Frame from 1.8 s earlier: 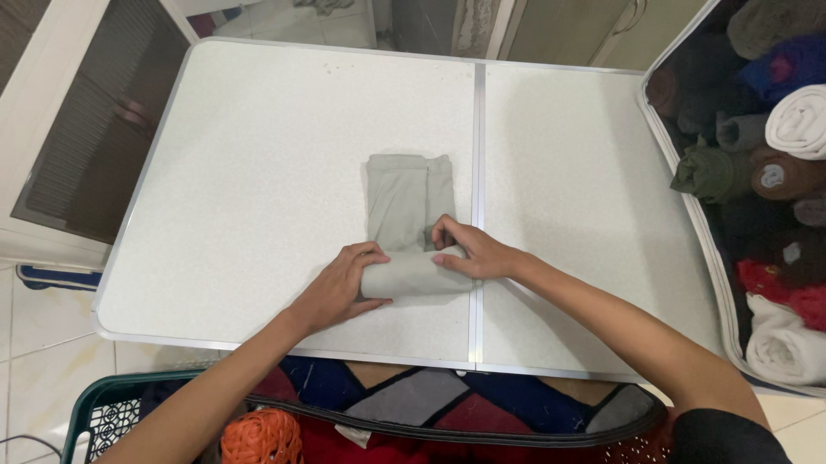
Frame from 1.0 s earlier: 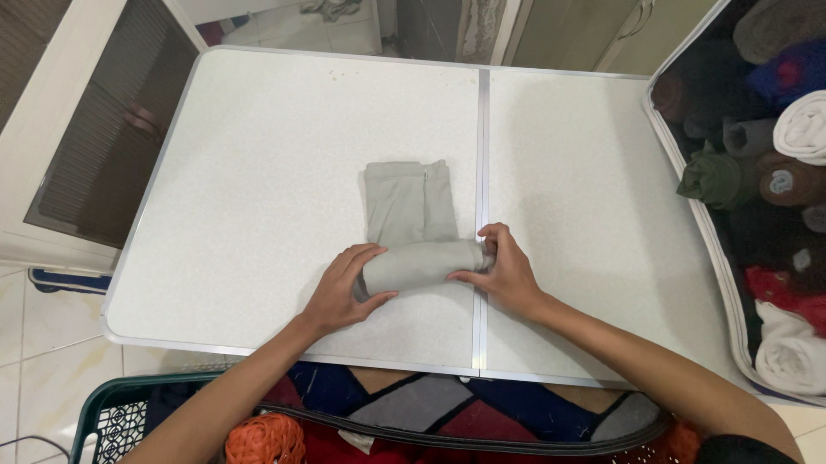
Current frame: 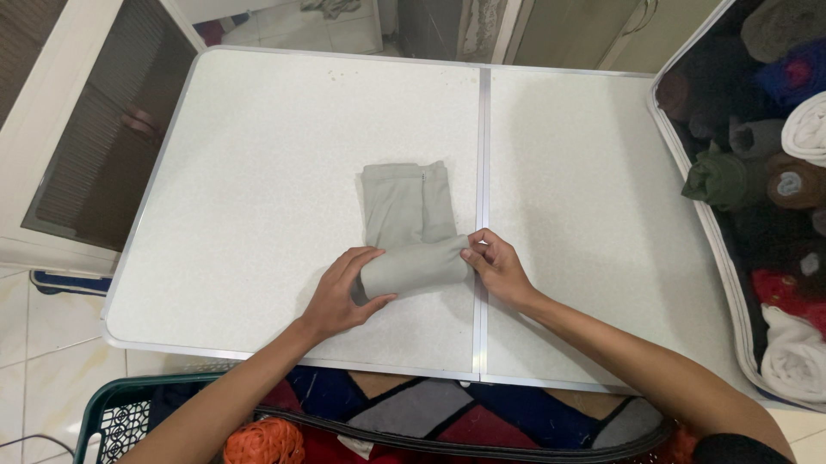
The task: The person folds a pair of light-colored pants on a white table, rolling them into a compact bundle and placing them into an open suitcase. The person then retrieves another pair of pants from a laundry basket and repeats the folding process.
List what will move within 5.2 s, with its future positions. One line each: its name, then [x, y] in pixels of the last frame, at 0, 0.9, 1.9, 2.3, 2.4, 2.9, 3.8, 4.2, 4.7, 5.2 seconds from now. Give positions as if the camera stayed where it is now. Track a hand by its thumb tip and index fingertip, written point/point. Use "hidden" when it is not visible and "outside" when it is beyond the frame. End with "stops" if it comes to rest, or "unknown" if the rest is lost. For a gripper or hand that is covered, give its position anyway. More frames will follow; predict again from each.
light grey-green pants: [412, 237] [405, 232] [397, 212] [393, 207] [392, 205] [397, 212] [423, 261] [444, 251] [554, 250] [651, 224]
left hand: [394, 302]/[383, 251] [386, 259]/[378, 235] [393, 230]/[375, 209] [382, 201]/[375, 195] [377, 194]/[375, 195] [398, 240]/[372, 210] [423, 292]/[401, 259] [439, 271]/[410, 258] [548, 293]/[516, 257] [635, 240]/[601, 212]
right hand: [463, 252]/[467, 250] [441, 256]/[440, 233] [421, 204]/[427, 191] [404, 218]/[418, 189] [404, 203]/[420, 189] [408, 173]/[427, 200] [444, 232]/[454, 223] [502, 231]/[518, 232] [601, 215]/[575, 214] [713, 196]/[695, 186]

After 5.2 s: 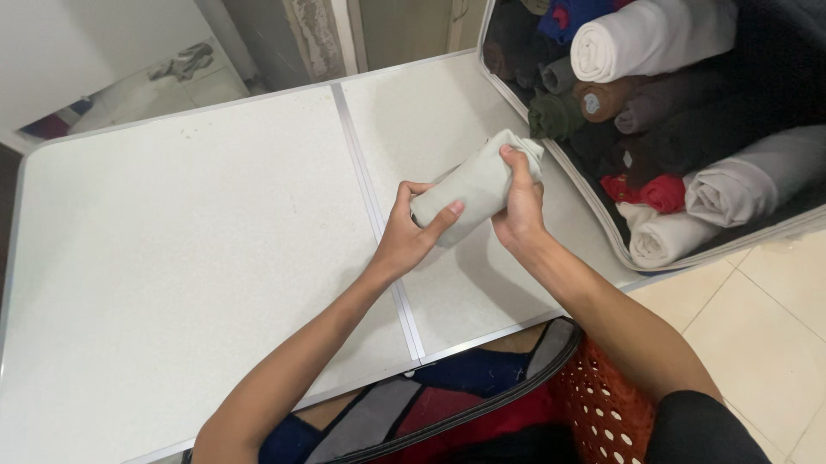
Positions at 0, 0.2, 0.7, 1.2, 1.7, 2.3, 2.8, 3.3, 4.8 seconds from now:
light grey-green pants: [475, 188] [516, 154] [698, 90] [713, 85] [709, 78] [712, 82] [709, 89] [681, 58] [662, 107]
left hand: [459, 206]/[434, 192] [503, 174]/[476, 159] [713, 86]/[678, 69] [737, 56]/[696, 46] [724, 97]/[706, 51] [741, 71]/[707, 38] [752, 85]/[725, 44] [696, 39]/[682, 17] [681, 127]/[668, 66]
right hand: [508, 151]/[502, 146] [558, 120]/[550, 115] [773, 66]/[791, 60] [761, 80]/[764, 81] [745, 70]/[750, 72] [761, 104]/[772, 100] [745, 112]/[760, 102] [672, 99]/[741, 45] [713, 77]/[705, 59]

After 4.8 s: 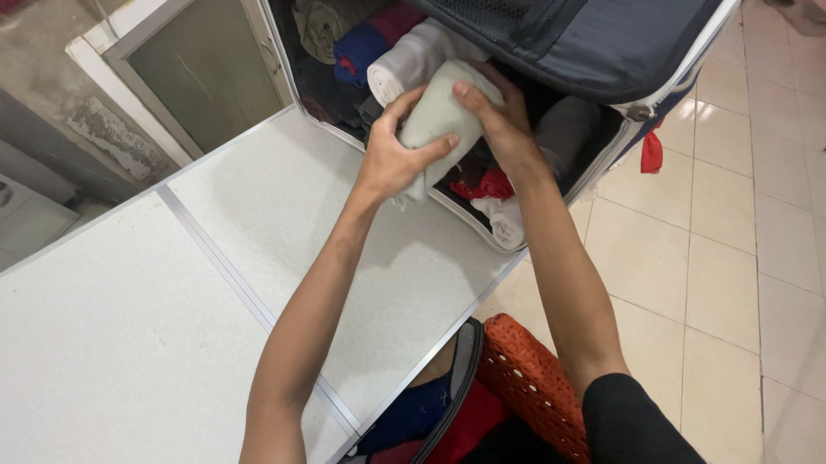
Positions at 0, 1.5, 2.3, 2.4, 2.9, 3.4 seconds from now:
light grey-green pants: [441, 124] [488, 80] stops
left hand: [457, 142]/[429, 89] [481, 96]/[485, 48] [488, 94]/[473, 63] [489, 95]/[471, 69] [487, 83]/[466, 43] [471, 121]/[484, 107]
right hand: [465, 90]/[461, 68] [518, 65]/[527, 72] [504, 75]/[509, 51] [504, 78]/[509, 54] [506, 74]/[522, 51] [534, 77]/[542, 73]

